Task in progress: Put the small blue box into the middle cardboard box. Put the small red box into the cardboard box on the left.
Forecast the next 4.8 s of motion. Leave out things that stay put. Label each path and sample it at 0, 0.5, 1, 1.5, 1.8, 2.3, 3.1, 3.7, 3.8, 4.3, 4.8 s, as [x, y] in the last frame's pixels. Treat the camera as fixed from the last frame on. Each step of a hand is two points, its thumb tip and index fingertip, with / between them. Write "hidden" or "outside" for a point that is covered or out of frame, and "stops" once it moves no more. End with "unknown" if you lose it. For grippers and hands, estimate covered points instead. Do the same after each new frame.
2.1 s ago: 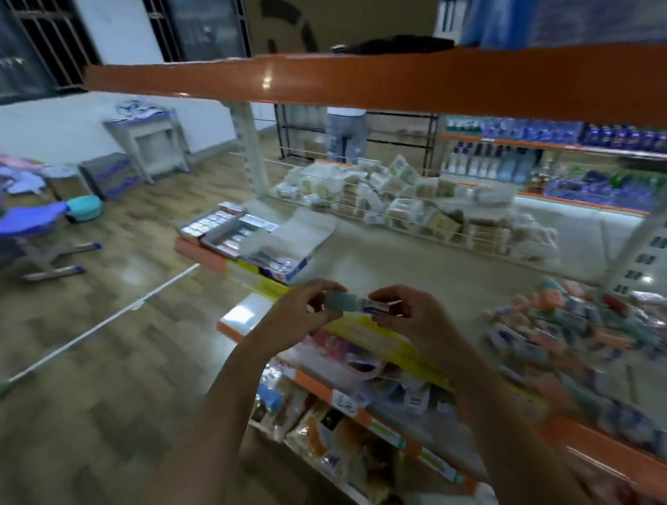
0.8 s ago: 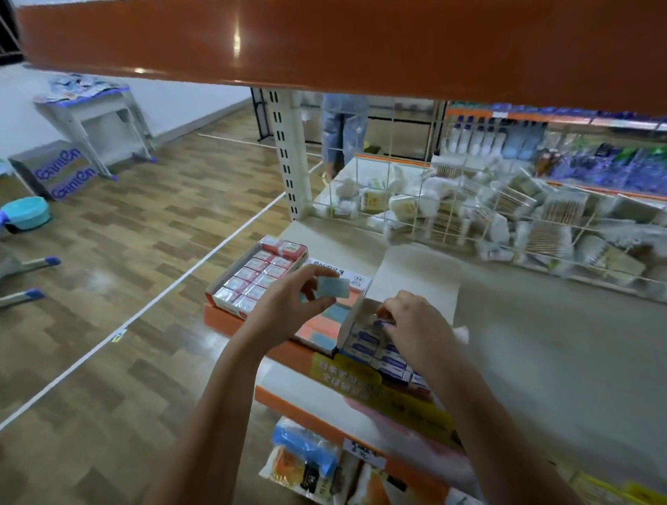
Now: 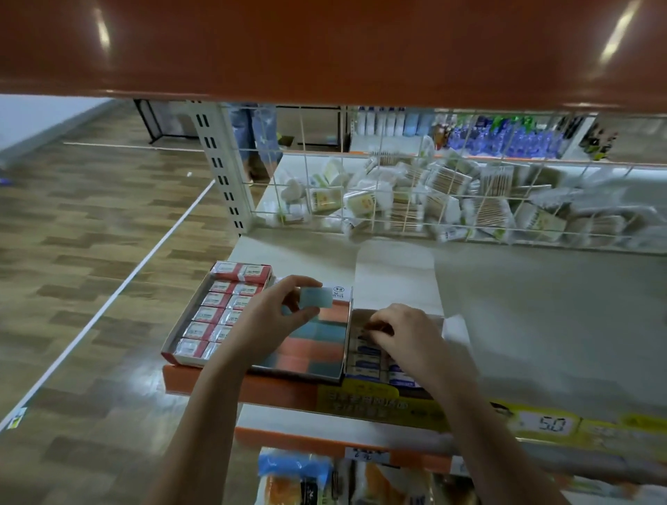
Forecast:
small teal eraser: [316, 297] [297, 306] [305, 308] [306, 307] hidden hidden hidden hidden hidden hidden hidden
left hand: [317, 310]/[321, 286] [296, 312]/[301, 286] [304, 310]/[303, 288] [314, 303]/[308, 287] [404, 270]/[401, 257] outside outside outside outside outside outside
right hand: [366, 323]/[362, 317] [358, 322]/[359, 318] [338, 306]/[348, 308] [342, 309]/[351, 312] [424, 297]/[432, 291] outside outside outside outside outside outside

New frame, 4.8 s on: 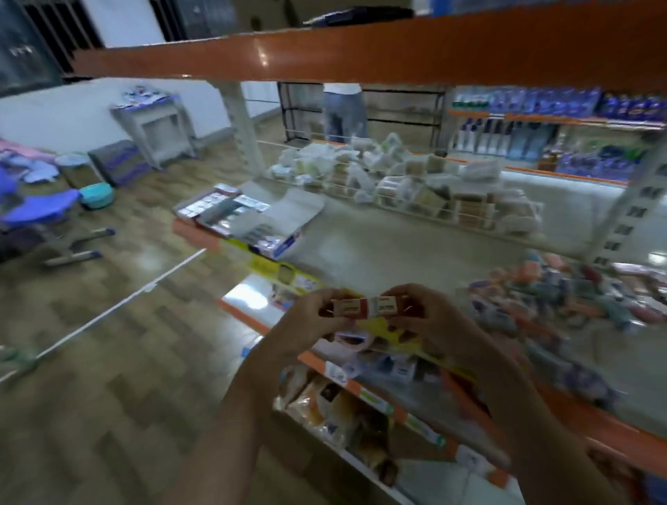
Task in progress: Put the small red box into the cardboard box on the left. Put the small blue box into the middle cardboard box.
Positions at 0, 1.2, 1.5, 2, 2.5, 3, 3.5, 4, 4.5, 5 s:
small red and white boxed eraser: [350, 307] [193, 191] [201, 180] [200, 178] [206, 179] hidden hidden hidden hidden hidden
small red and white boxed eraser: [388, 305] [219, 186] [219, 180] [217, 190] [232, 192] hidden hidden hidden hidden hidden
left hand: [351, 326]/[356, 301] [200, 197]/[198, 184] [200, 186]/[203, 176] [199, 183]/[204, 174] [211, 185]/[212, 175] [225, 192]/[233, 186] [241, 183]/[253, 179] [334, 264]/[359, 245] [509, 332]/[534, 305] [612, 307]/[630, 293]
right hand: [390, 324]/[385, 301] [218, 193]/[215, 181] [219, 184]/[218, 175] [215, 190]/[222, 183] [227, 192]/[233, 185] [221, 199]/[230, 199] [244, 194]/[256, 182] [342, 274]/[368, 255] [523, 358]/[563, 345] outside

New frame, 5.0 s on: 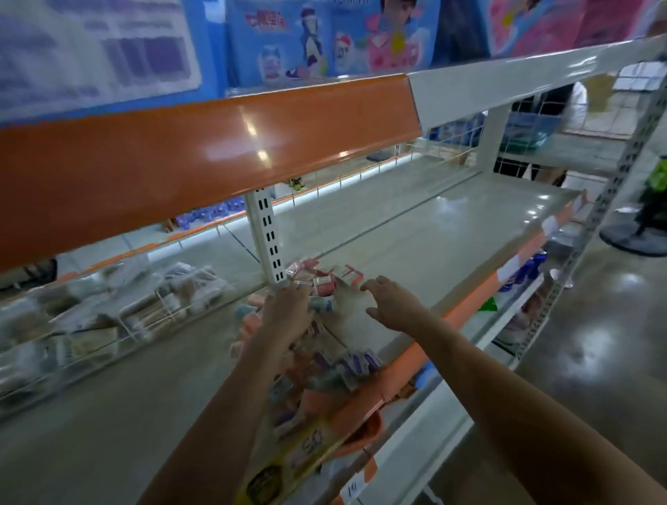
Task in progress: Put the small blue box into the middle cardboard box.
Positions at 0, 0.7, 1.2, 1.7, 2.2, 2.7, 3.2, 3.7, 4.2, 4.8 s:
small teal eraser: hidden hidden [309, 328] outside hidden hidden hidden hidden hidden hidden
small red and white boxed eraser: hidden [352, 284] [341, 311] outside hidden hidden hidden hidden hidden hidden
left hand: [312, 306]/[310, 288] [326, 293]/[320, 294] [295, 331]/[307, 316] outside unknown
right hand: [366, 307]/[362, 283] [352, 289]/[353, 279] [349, 320]/[340, 306] outside/[188, 500] unknown

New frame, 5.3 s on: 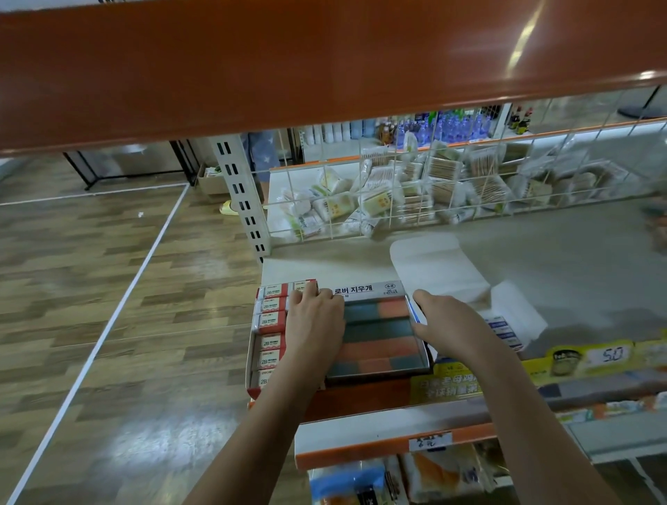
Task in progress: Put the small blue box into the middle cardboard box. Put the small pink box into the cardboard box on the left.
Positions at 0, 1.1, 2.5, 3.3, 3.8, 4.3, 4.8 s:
small pink eraser: hidden hidden outside outside outside [513, 426] [288, 343]
small red and white boxed eraser: hidden outside outside outside outside [540, 381] [315, 313]
left hand: [346, 303]/[340, 299] outside outside outside outside [517, 432]/[510, 411] [294, 350]/[285, 327]
right hand: [421, 316]/[429, 314] outside outside outside outside [532, 380]/[520, 365] [323, 311]/[309, 293]

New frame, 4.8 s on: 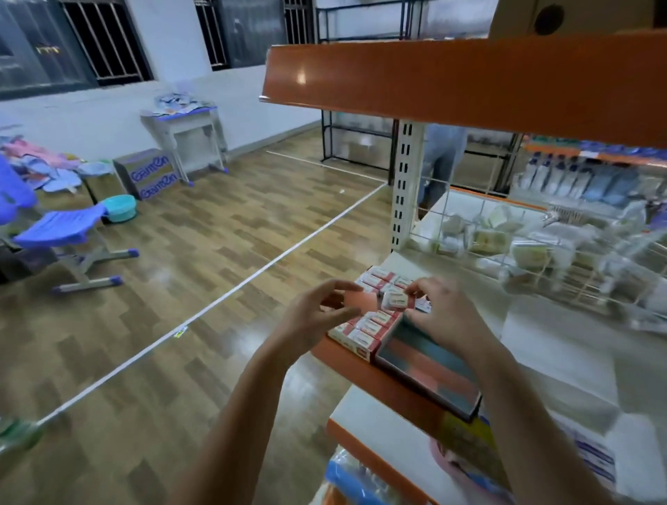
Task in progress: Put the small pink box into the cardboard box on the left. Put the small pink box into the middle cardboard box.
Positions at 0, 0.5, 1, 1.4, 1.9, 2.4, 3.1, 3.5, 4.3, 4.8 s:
small pink eraser: [361, 301] [349, 275] [417, 321] [467, 364] hidden hidden hidden hidden hidden hidden
left hand: [362, 309]/[365, 288] [348, 278]/[354, 262] [415, 321]/[429, 306] [476, 360]/[477, 344] [489, 354]/[491, 345] outside outside outside outside outside
right hand: [405, 305]/[403, 285] [388, 300]/[395, 286] [470, 330]/[489, 320] [501, 370]/[504, 386] [509, 369]/[521, 375] outside unknown

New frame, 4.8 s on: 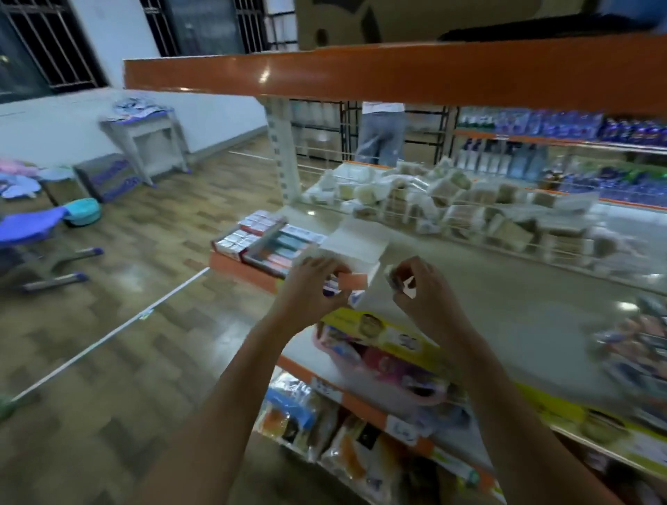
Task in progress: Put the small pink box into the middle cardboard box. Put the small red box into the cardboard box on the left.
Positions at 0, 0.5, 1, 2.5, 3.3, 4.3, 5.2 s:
small pink eraser: [352, 281] [292, 260] [306, 239] hidden hidden hidden hidden
small blue and white boxed eraser: [396, 281] [343, 263] [345, 269] hidden hidden hidden hidden
left hand: [348, 292]/[344, 279] [288, 266]/[290, 253] [302, 243]/[306, 230] [314, 228]/[325, 222] [660, 377]/[658, 353] outside outside
right hand: [393, 285]/[398, 277] [344, 261]/[343, 252] [345, 265]/[347, 264] [325, 248]/[335, 243] outside outside outside

